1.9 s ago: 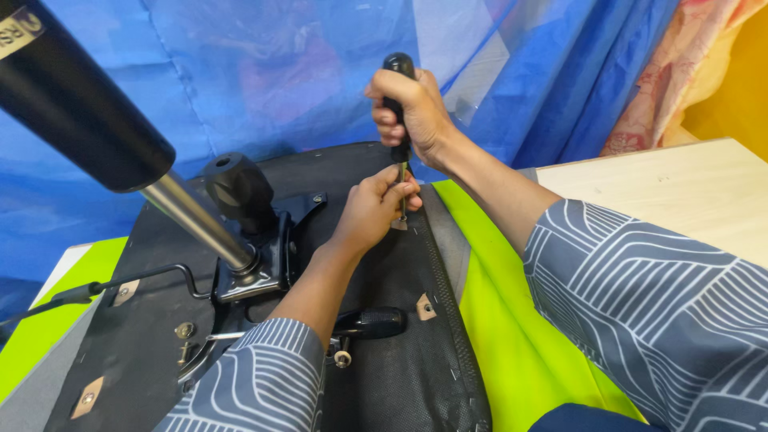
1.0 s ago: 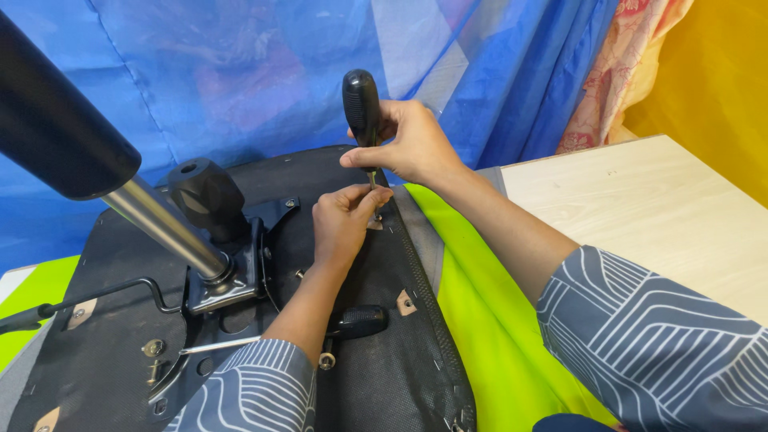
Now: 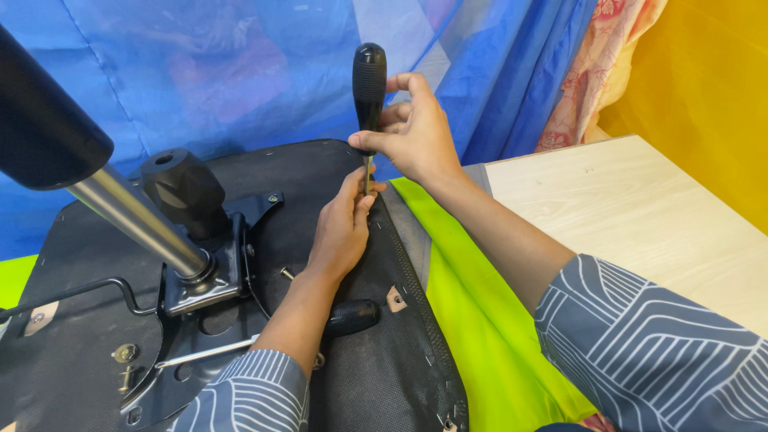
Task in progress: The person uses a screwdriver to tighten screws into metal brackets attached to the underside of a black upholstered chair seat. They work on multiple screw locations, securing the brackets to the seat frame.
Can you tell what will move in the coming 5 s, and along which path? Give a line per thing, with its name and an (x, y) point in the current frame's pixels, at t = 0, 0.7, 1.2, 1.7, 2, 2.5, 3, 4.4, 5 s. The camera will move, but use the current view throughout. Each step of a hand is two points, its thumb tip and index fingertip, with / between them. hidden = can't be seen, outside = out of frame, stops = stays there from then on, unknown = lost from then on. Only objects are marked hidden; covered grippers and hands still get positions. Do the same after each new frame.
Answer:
left hand: (368, 195)/(370, 166) (369, 195)/(376, 186) (372, 194)/(376, 186) (374, 196)/(372, 187) (373, 211)/(372, 187) (373, 212)/(373, 192) (372, 204)/(371, 187) (371, 194)/(372, 184) (366, 193)/(367, 176)
right hand: (356, 140)/(386, 88) (352, 139)/(361, 109) (349, 142)/(356, 129) (328, 144)/(350, 105) (333, 141)/(356, 109) (350, 142)/(369, 122) (340, 140)/(352, 126) (363, 139)/(361, 90) (363, 149)/(374, 100)

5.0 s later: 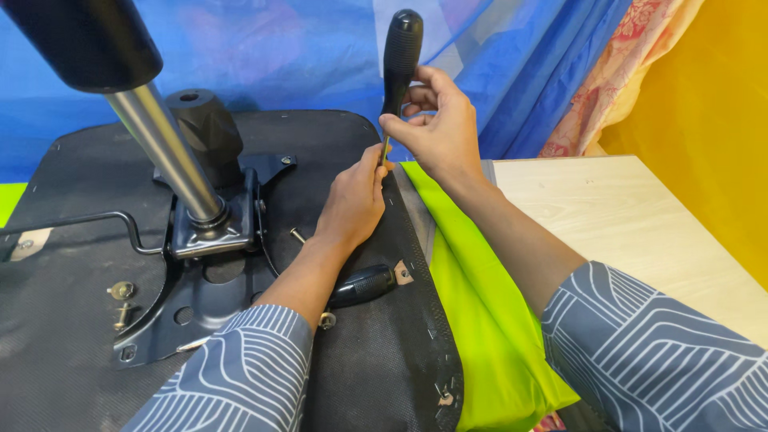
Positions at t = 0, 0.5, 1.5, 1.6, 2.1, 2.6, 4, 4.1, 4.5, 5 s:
black-handled screwdriver with dark shaft: (395, 89) (402, 94) (381, 108) (378, 99) (388, 105) (409, 97) (388, 99) (387, 102) (394, 92) (393, 92)
left hand: (382, 166)/(385, 149) (384, 166)/(384, 162) (382, 177)/(397, 162) (383, 172)/(396, 166) (382, 187)/(386, 169) (381, 191)/(380, 177) (381, 169)/(390, 165) (382, 168)/(389, 169) (379, 170)/(388, 155) (385, 175)/(386, 163)
right hand: (388, 120)/(405, 74) (375, 118)/(388, 103) (360, 133)/(380, 106) (360, 124)/(375, 97) (362, 122)/(378, 110) (383, 106)/(400, 93) (372, 122)/(383, 87) (368, 126)/(381, 105) (383, 119)/(399, 78) (377, 118)/(399, 84)

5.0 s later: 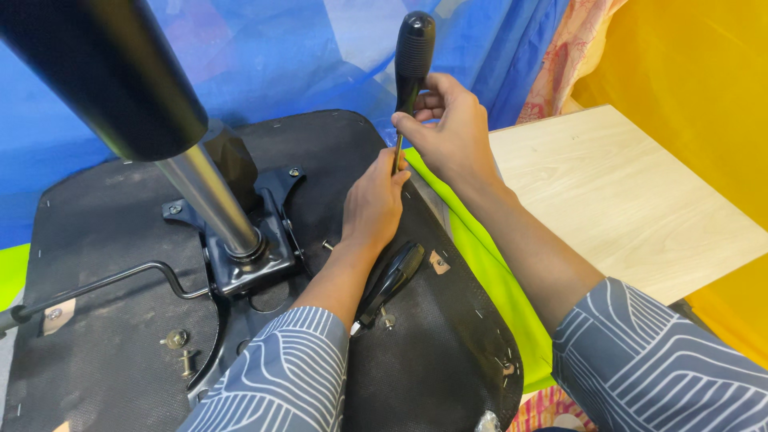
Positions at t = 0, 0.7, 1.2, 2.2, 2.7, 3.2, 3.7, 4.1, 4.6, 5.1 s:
black-handled screwdriver with dark shaft: (408, 89) (401, 92) (405, 91) (402, 97) (416, 103) (438, 102) (408, 91) (387, 99) (415, 99) (407, 97)
right hand: (395, 117)/(411, 80) (391, 118)/(409, 93) (402, 120)/(396, 106) (393, 115)/(408, 93) (400, 122)/(412, 111) (399, 125)/(431, 85) (396, 124)/(399, 94) (373, 125)/(395, 98) (409, 126)/(418, 89) (394, 122)/(415, 81)

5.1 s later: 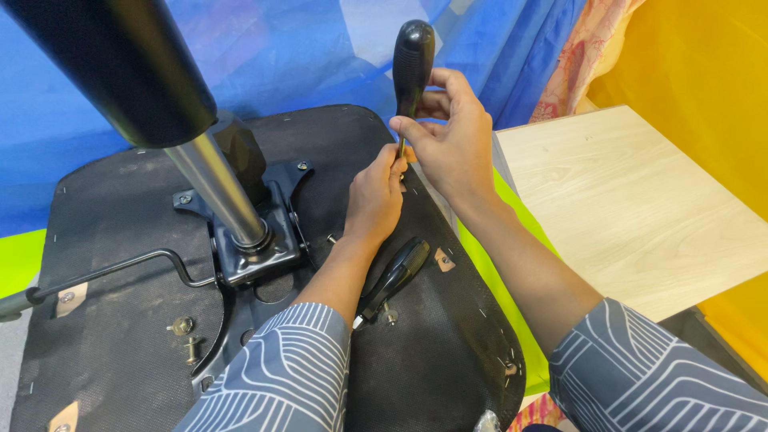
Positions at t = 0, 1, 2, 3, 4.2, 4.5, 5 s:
black-handled screwdriver with dark shaft: (408, 94) (394, 85) (409, 80) (390, 100) (415, 93) (424, 82) (414, 87)
left hand: (402, 159)/(409, 158) (405, 160)/(401, 154) (401, 159)/(404, 155) (399, 166)/(398, 163) (406, 183)/(401, 162) (395, 180)/(397, 155) (394, 184)/(401, 161)
right hand: (395, 118)/(416, 77) (397, 104)/(396, 82) (399, 113)/(411, 67) (370, 127)/(402, 89) (400, 115)/(410, 86) (404, 102)/(418, 76) (393, 107)/(414, 76)

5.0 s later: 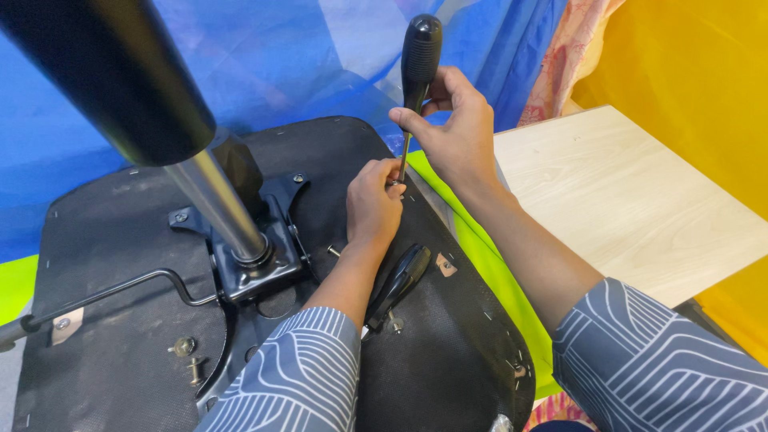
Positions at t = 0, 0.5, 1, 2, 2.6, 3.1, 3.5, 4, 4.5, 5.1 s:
black-handled screwdriver with dark shaft: (414, 92) (432, 91) (428, 88) (422, 83) (401, 96) (411, 88) (415, 88) (400, 88) (412, 92) (399, 89)
left hand: (396, 189)/(402, 166) (406, 181)/(400, 172) (409, 183)/(399, 175) (398, 184)/(398, 165) (393, 167)/(402, 165) (397, 165)/(399, 171) (403, 168)/(393, 174) (398, 163)/(403, 153) (403, 165)/(400, 160) (403, 169)/(400, 163)
right hand: (394, 113)/(413, 81) (403, 96)/(429, 70) (403, 98)/(419, 92) (407, 104)/(433, 52) (392, 112)/(402, 72) (399, 111)/(413, 91) (394, 122)/(414, 84) (396, 118)/(402, 75) (396, 116)/(420, 76) (383, 121)/(393, 98)

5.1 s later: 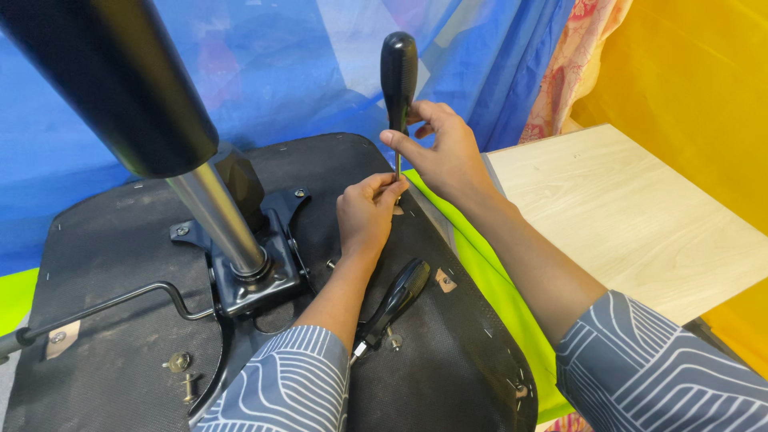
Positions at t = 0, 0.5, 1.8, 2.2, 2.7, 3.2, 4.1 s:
black-handled screwdriver with dark shaft: (397, 106) (403, 101) (480, 130) (457, 120) (442, 112) (436, 113) (431, 111)
left hand: (402, 183)/(400, 177) (401, 180)/(405, 164) (409, 203)/(401, 196) (404, 201)/(395, 196) stops
right hand: (382, 136)/(392, 114) (396, 137)/(409, 81) (439, 130)/(456, 139) (423, 139)/(450, 112) (415, 135)/(438, 94) (417, 136)/(429, 92) (410, 137)/(420, 97)

